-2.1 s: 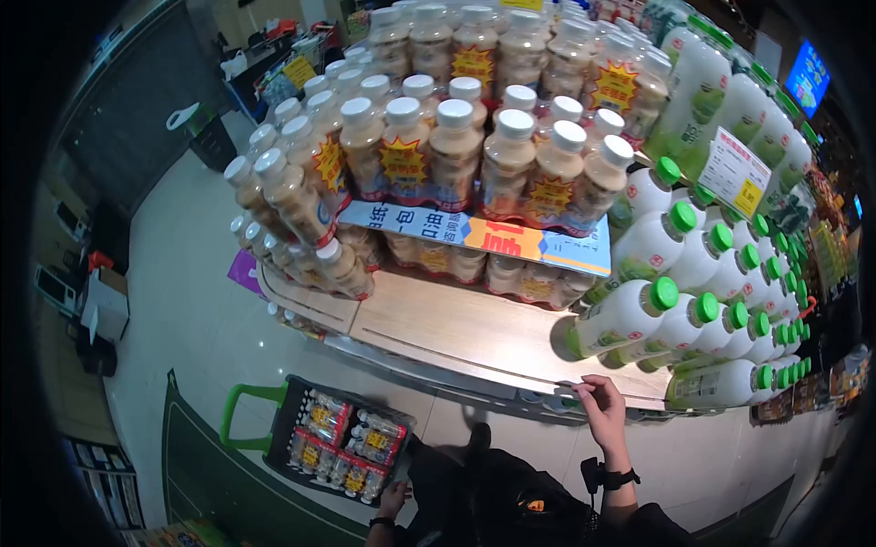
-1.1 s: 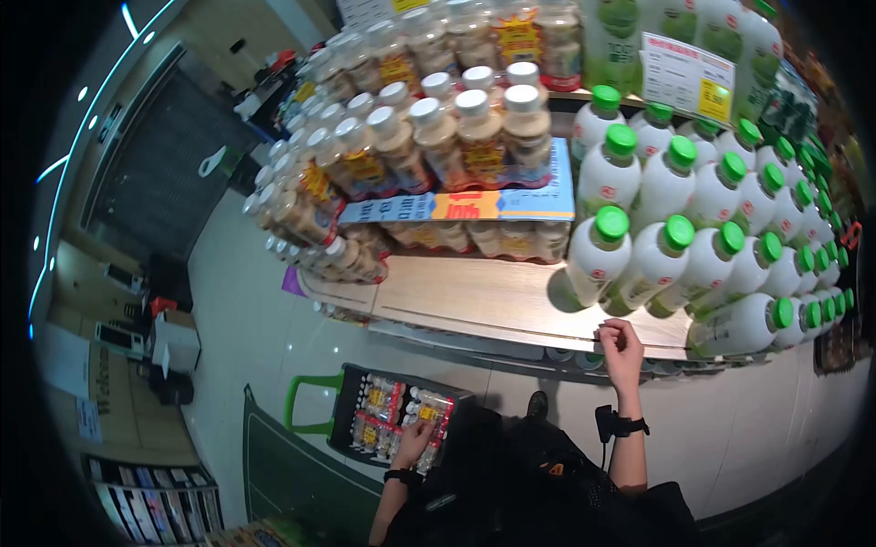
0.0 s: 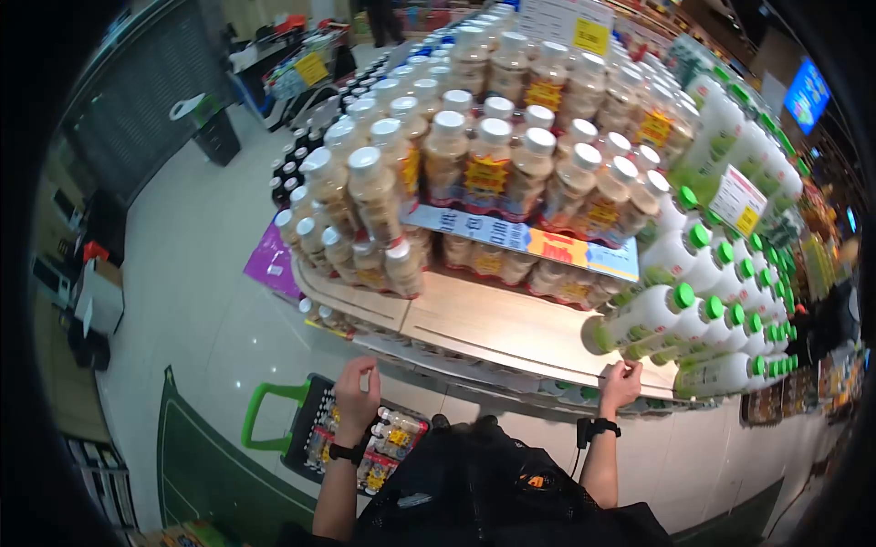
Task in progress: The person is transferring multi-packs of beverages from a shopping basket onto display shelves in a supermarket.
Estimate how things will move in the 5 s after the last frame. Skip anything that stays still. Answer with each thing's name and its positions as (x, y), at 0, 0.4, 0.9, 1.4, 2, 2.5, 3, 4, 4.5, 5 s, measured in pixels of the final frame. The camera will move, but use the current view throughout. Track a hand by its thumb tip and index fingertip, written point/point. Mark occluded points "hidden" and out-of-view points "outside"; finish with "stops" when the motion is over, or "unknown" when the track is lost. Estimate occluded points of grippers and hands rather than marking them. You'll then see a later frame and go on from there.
three-pack of beige drink bottles: (605, 205) (605, 205) (605, 205) (600, 205) (598, 290) (521, 352) (428, 409) (493, 488) (502, 540) (528, 497)
left hand: (373, 367)/(371, 360) (599, 200)/(612, 152) (651, 186)/(664, 122) (647, 191)/(627, 166) (726, 259)/(671, 226) (504, 441)/(476, 347) (366, 505)/(356, 422) outside/(428, 540) outside/(510, 510) outside/(565, 532)
right hand: (624, 360)/(626, 361) (635, 347)/(637, 348) (651, 341)/(653, 342) (651, 349)/(652, 350) (666, 340)/(711, 267) (617, 376)/(603, 280) (528, 460)/(530, 352) (621, 543)/(646, 447) outside outside

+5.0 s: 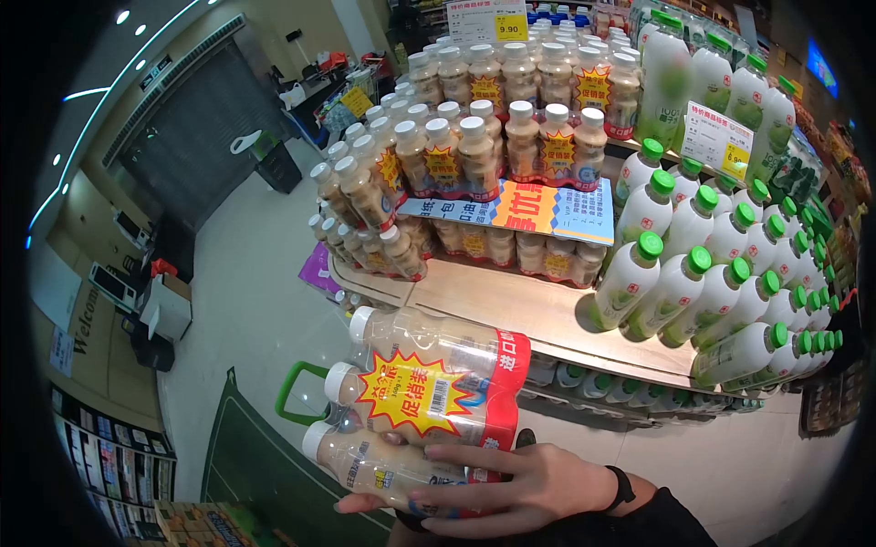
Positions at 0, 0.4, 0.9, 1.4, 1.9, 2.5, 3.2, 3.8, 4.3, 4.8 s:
three-pack of beige drink bottles: (422, 408) (411, 423) (446, 443) (417, 451) (403, 424) (391, 410) (385, 406) (383, 410) (384, 398) (367, 399)
left hand: (379, 536)/(382, 395) outside/(354, 433) (385, 480)/(387, 451) (382, 448)/(382, 448) (358, 408)/(359, 404) (363, 397)/(352, 397) (381, 406)/(359, 395) (387, 408)/(367, 395) (396, 388)/(380, 369) (415, 410)/(396, 387)
right hand: (477, 501)/(441, 509) (463, 495)/(478, 363) (403, 441)/(408, 377) (392, 426)/(400, 421) (381, 416)/(383, 416) (371, 403)/(379, 404) (444, 409)/(446, 403) (480, 420)/(484, 413) (483, 414)/(487, 407) (486, 376)/(489, 371)

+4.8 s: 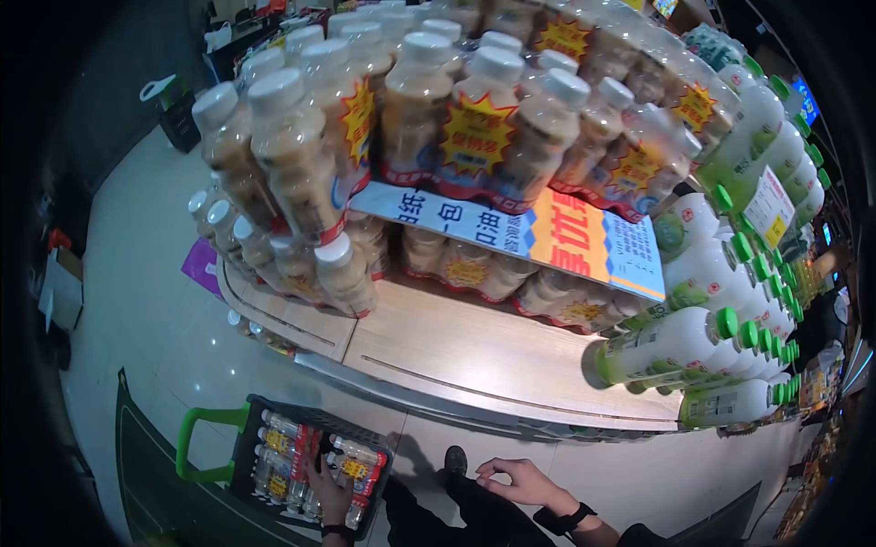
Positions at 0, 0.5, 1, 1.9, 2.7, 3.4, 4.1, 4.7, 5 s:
three-pack of beige drink bottles: (479, 130) (479, 130) (449, 156) (650, 450) outside outside outside outside outside
left hand: (360, 488)/(329, 462) outside outside unknown
right hand: (485, 478)/(481, 465) (621, 244)/(641, 179) (498, 180)/(557, 142) (689, 532)/(669, 433) unknown

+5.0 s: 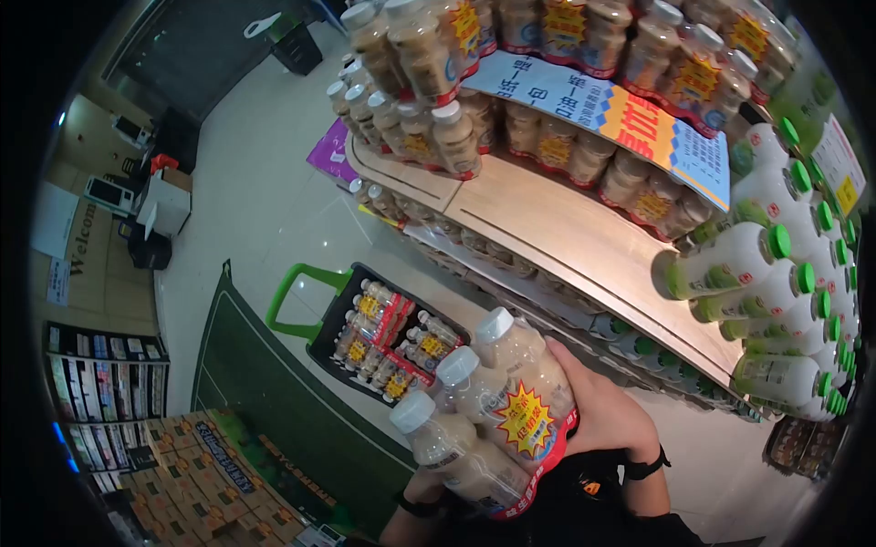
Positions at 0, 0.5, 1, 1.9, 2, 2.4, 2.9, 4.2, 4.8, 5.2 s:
three-pack of beige drink bottles: (493, 414) (436, 368) (419, 337) (413, 326) (412, 323) (413, 321) (432, 308) (520, 327) stops
left hand: (440, 437)/(468, 414) (421, 378)/(411, 367) (406, 338)/(397, 340) (425, 336)/(408, 324) (429, 330)/(415, 315) (439, 319)/(435, 298) (450, 316)/(447, 292) (480, 281)/(476, 268) (769, 76)/(761, 26) (754, 86)/(741, 15)
right hand: (544, 450)/(553, 346) (453, 368)/(447, 327) (424, 345)/(428, 304) (434, 318)/(428, 298) (437, 307)/(434, 301) (461, 337)/(457, 328) (478, 324)/(476, 314) (696, 270)/(696, 260) (686, 283)/(688, 280) (690, 277)/(693, 275)

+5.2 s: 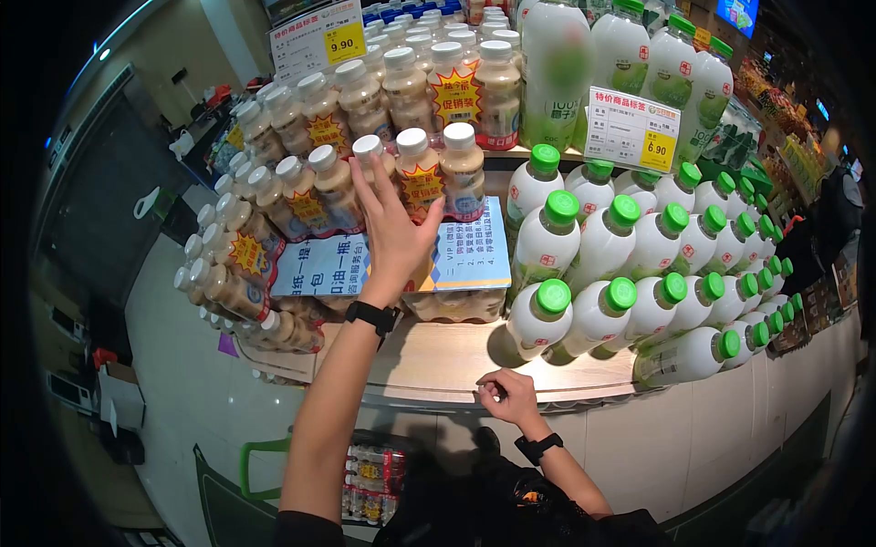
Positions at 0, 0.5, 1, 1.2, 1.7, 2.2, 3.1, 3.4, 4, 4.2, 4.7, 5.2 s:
three-pack of beige drink bottles: (419, 179) (420, 179) (427, 205) (415, 233) (352, 406) (328, 432) (294, 460) (287, 468) (245, 485) (255, 505) (314, 520) (334, 498)
left hand: (439, 199)/(380, 150) (392, 146)/(358, 141) (413, 204)/(392, 186) (391, 227)/(373, 211) (266, 387)/(286, 360) (288, 496)/(289, 421) (238, 468)/(269, 436) (228, 463)/(258, 432) (233, 494)/(268, 470) (230, 507)/(251, 482) (243, 505)/(271, 481) (261, 511)/(291, 490)
right hand: (484, 384)/(486, 381) (481, 378)/(485, 374) (482, 382)/(485, 378) (486, 385)/(489, 382) (415, 456)/(415, 356) (390, 471)/(388, 395) (334, 526)/(345, 423) (328, 529)/(327, 436) (273, 538)/(239, 533) (279, 544)/(264, 504) (329, 509)/(336, 477) (375, 492)/(389, 444)

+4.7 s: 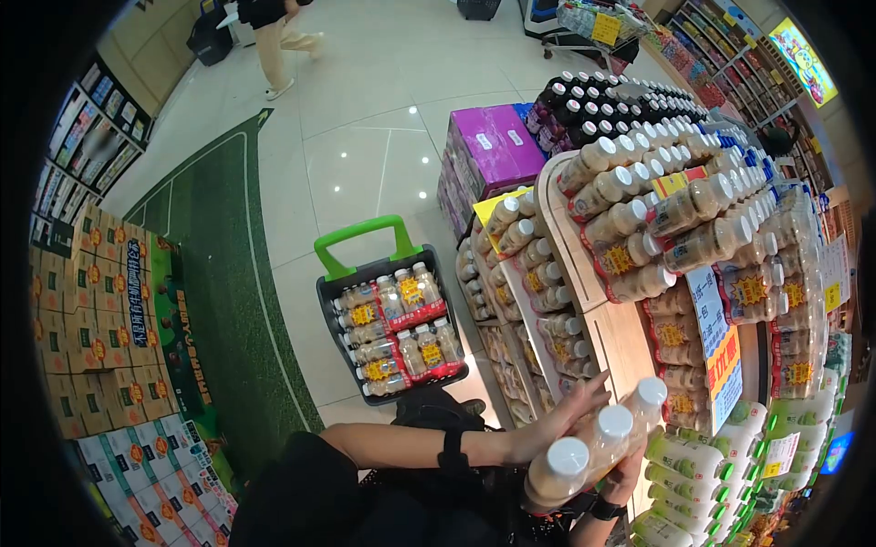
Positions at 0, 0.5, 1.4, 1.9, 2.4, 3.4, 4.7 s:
three-pack of beige drink bottles: (598, 449) (652, 449) (752, 409) (783, 378) (791, 340) (792, 341) (778, 329)
left hand: (577, 377)/(606, 373) (586, 405)/(614, 403) (749, 402)/(764, 362) (779, 359)/(785, 329) (776, 325)/(778, 306) (771, 333)/(774, 308) (766, 339)/(772, 320)
right hand: (617, 447)/(625, 416) (650, 458)/(667, 429) (735, 429)/(746, 420) (782, 395)/(786, 399) (799, 351)/(797, 361) (805, 350)/(804, 356) (773, 352)/(780, 362)

